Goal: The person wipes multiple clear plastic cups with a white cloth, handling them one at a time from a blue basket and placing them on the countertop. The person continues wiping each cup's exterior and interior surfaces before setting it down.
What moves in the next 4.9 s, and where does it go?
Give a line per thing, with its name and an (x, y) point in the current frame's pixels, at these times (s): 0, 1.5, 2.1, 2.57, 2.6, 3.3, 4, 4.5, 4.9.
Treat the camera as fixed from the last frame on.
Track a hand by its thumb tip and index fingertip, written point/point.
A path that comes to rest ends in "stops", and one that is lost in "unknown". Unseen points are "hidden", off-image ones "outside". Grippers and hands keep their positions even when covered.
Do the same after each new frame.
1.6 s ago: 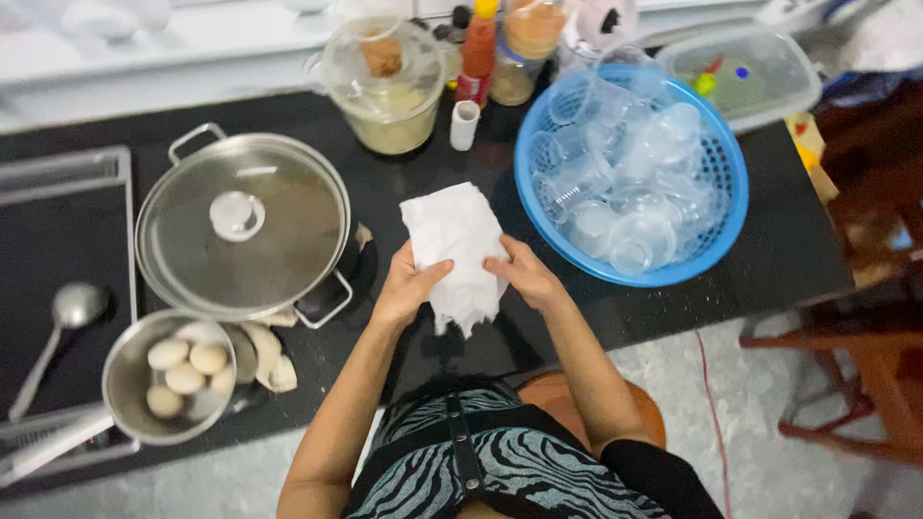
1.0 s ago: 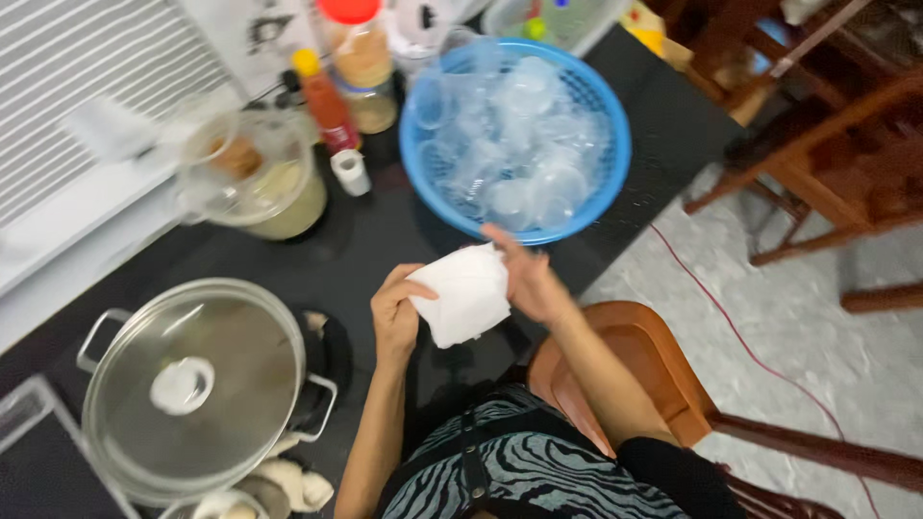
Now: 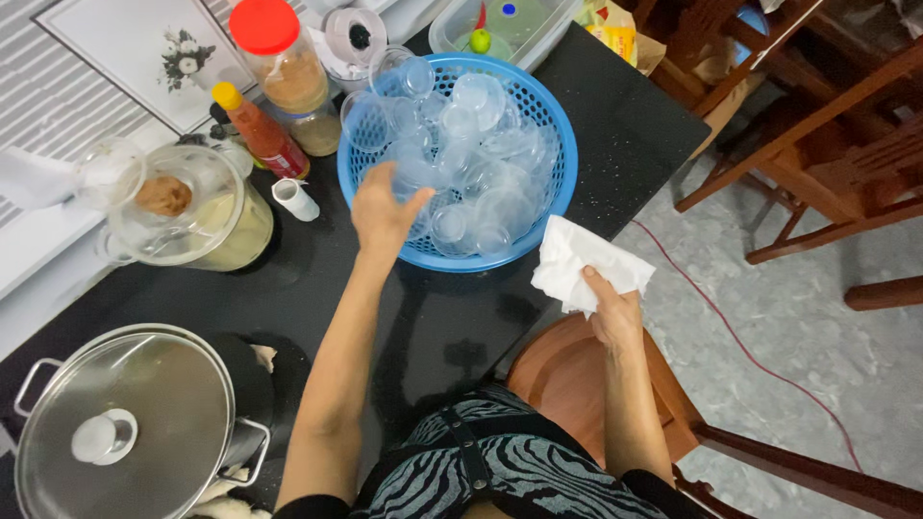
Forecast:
white cloth: (588, 265) (420, 258) (349, 286) (368, 245) (368, 247) (353, 252) (314, 332) (345, 326) (460, 328)
clear plastic cup: (410, 179) (285, 282) (308, 298) (351, 300) (354, 301) (305, 287) (273, 295) (251, 299) (263, 307)
left hand: (430, 194)/(393, 166) (246, 261)/(273, 239) (275, 282)/(307, 248) (321, 326)/(294, 263) (336, 341)/(286, 269) (346, 308)/(292, 279) (297, 309)/(263, 286) (299, 311)/(239, 307) (303, 316)/(247, 312)
right hand: (588, 272)/(588, 259) (424, 276)/(418, 238) (363, 323)/(346, 278) (368, 261)/(384, 251) (368, 260)/(385, 249) (365, 270)/(363, 247) (345, 333)/(302, 323) (371, 333)/(349, 318) (471, 334)/(462, 319)

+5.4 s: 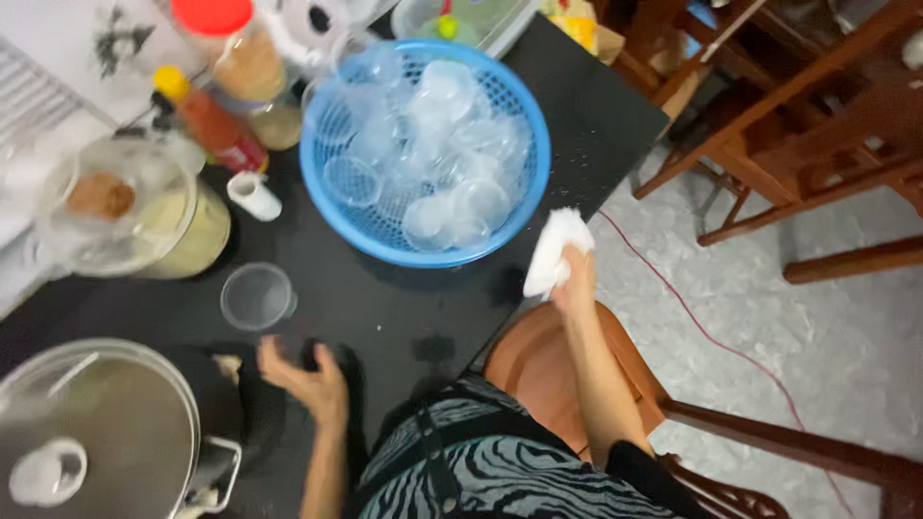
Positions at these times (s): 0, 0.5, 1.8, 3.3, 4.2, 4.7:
white cloth: (557, 251) (561, 228) (626, 283) (414, 230) (416, 263) (395, 272)
blue plastic basket of cups: (425, 153) (459, 165) (511, 177) stops
clear plastic cup: (335, 111) (335, 111) (420, 133) (429, 241) (373, 237) (374, 246)
left hand: (323, 335)/(265, 327) (400, 254)/(377, 228) (438, 164)/(445, 110) (405, 263)/(428, 220) (383, 262)/(380, 218) (401, 276)/(377, 228)
right hand: (553, 239)/(547, 229) (564, 211)/(561, 205) (652, 285)/(647, 273) (435, 235)/(426, 213) (441, 265)/(424, 253) (410, 288)/(385, 260)

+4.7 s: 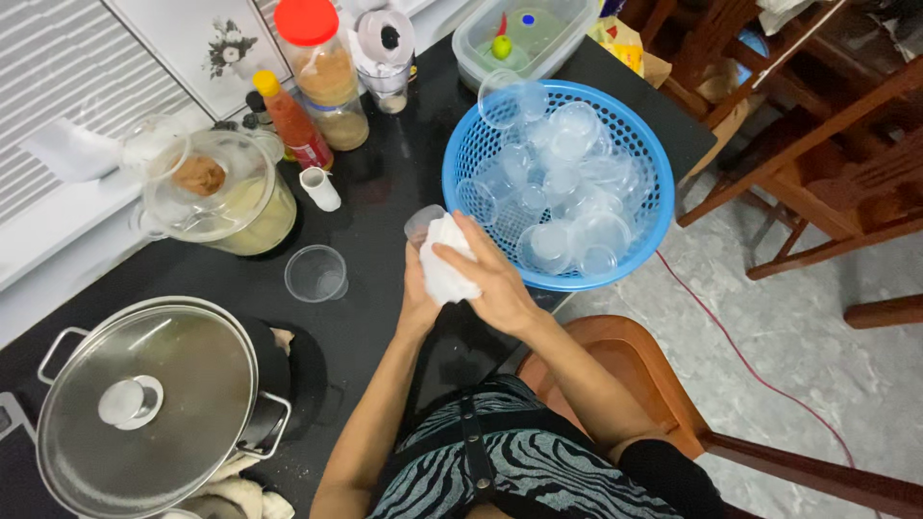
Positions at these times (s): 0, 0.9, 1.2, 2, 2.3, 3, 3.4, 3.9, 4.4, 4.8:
white cloth: (448, 259) (484, 250) (490, 287) (522, 296) (619, 277) (605, 273) (552, 246) (469, 269) (462, 283) (456, 269)
clear plastic cup: (431, 235) (405, 257) (382, 235) (373, 222) stops
clear plastic cup: (479, 199) (479, 199) (479, 199) (479, 199) (479, 199) (489, 179) (476, 230) (476, 259) (465, 262) (466, 265)
left hand: (453, 264)/(431, 222) (365, 254)/(424, 251) (348, 250)/(395, 229) (435, 293)/(441, 305) (497, 231)/(486, 197) (492, 178)/(462, 139) (442, 209)/(446, 201) (437, 233)/(456, 228) (423, 233)/(444, 225) (425, 230)/(442, 225)
right hand: (461, 276)/(440, 247) (492, 252)/(484, 249) (502, 279)/(493, 274) (545, 292)/(539, 285) (646, 284)/(637, 272) (627, 273)/(624, 256) (556, 269)/(566, 235) (489, 302)/(478, 278) (462, 314)/(453, 296) (457, 314)/(450, 271)

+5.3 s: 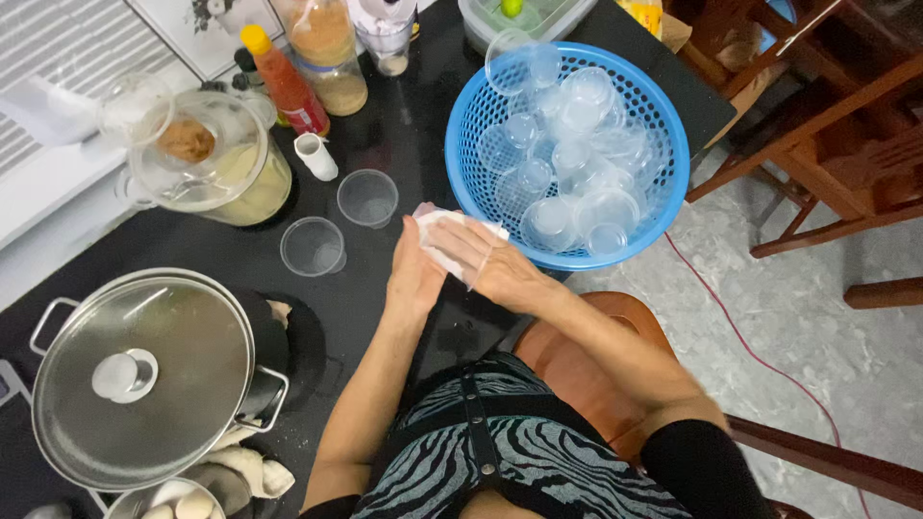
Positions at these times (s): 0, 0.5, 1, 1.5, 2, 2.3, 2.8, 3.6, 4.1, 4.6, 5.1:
white cloth: (451, 239) (442, 266) (444, 242) (449, 237) (481, 269) (474, 265) (473, 254) (508, 270) (505, 280) (492, 286) (509, 297)
clear plastic cup: (456, 242) (444, 260) (456, 251) (469, 238) (406, 237) (424, 239) (413, 246) (395, 280) (371, 266) (386, 264) (386, 264)
left hand: (404, 223)/(432, 209) (415, 245)/(431, 210) (421, 228)/(432, 212) (437, 238)/(456, 217) (400, 231)/(398, 210) (426, 235)/(418, 213) (378, 236)/(431, 222) (361, 282)/(417, 277) (357, 277)/(399, 255) (357, 301)/(411, 287) (363, 290)/(411, 286)
right hand: (466, 272)/(432, 244) (446, 315)/(430, 263) (446, 280)/(425, 242) (454, 289)/(443, 244) (488, 277)/(482, 258) (485, 270)/(476, 264) (479, 271)/(469, 248) (519, 279)/(513, 254) (512, 286)/(505, 266) (504, 295)/(498, 274) (521, 310)/(512, 285)

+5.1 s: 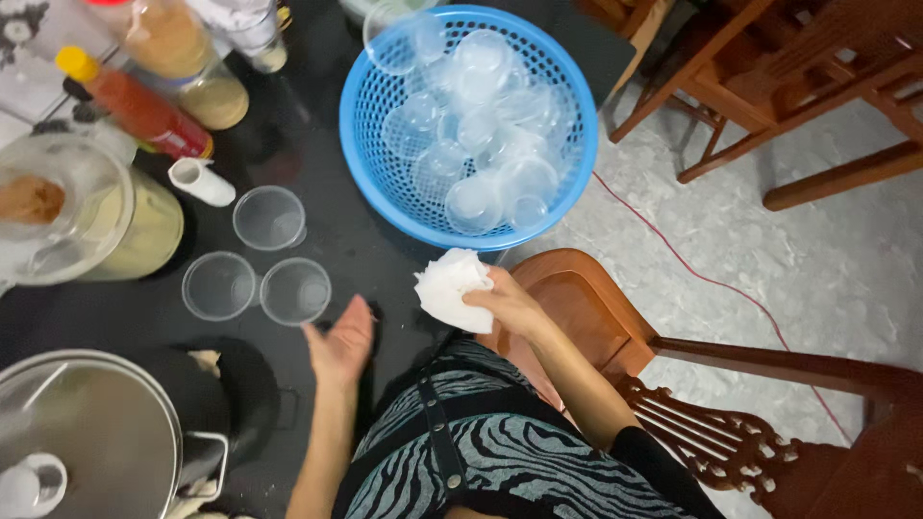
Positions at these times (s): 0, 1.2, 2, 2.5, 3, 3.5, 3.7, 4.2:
white cloth: (453, 288) (571, 264) (553, 193) (431, 257) (419, 247) (431, 231) (417, 236) (451, 266)
clear plastic cup: (440, 169) (349, 166) (418, 220) (431, 247) (433, 248) (442, 225) (432, 240) (375, 225)
left hand: (301, 312)/(353, 295) (320, 174)/(314, 146) (389, 259)/(386, 212) (382, 223)/(407, 199) (383, 224)/(401, 203) (386, 228)/(409, 205) (395, 227)/(408, 205) (331, 229)/(361, 195)
right hand: (467, 300)/(453, 276) (584, 271)/(585, 247) (560, 236)/(555, 197) (454, 281)/(422, 247) (417, 266)/(405, 251) (445, 253)/(430, 225) (415, 266)/(407, 238) (469, 260)/(452, 240)

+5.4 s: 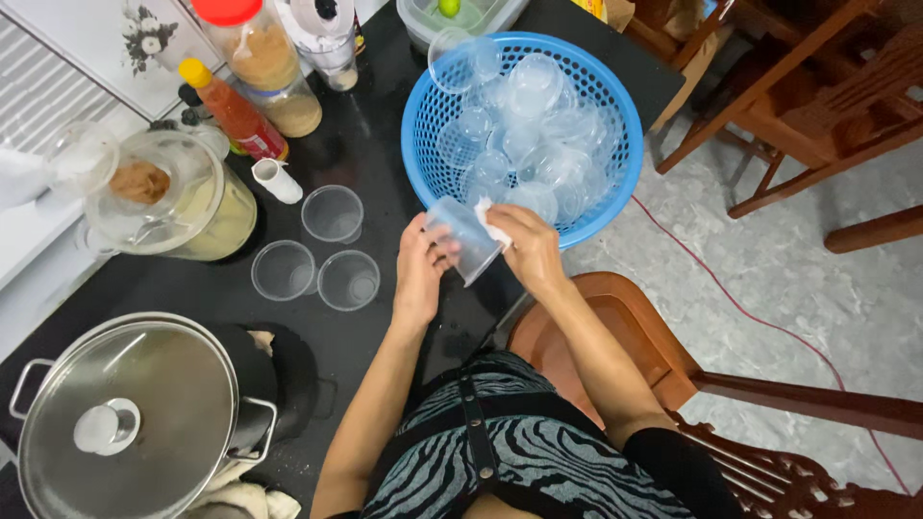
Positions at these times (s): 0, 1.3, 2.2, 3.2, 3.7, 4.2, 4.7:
white cloth: (492, 222) (453, 290) (371, 207) (362, 180) (368, 184) (364, 185) (359, 191)
clear plastic cup: (464, 238) (411, 257) (314, 158) (313, 160) (324, 158) stops
left hand: (421, 230)/(430, 213) (363, 328)/(361, 319) (333, 314)/(338, 316) (336, 311)/(343, 313) (339, 306)/(347, 309) (340, 308)/(347, 310) (343, 315)/(349, 316)
right hand: (500, 237)/(488, 218) (449, 271)/(443, 271) (364, 176)/(362, 182) (336, 155)/(350, 176) (346, 155)/(359, 182) (357, 165)/(356, 180) (357, 173)/(358, 189)

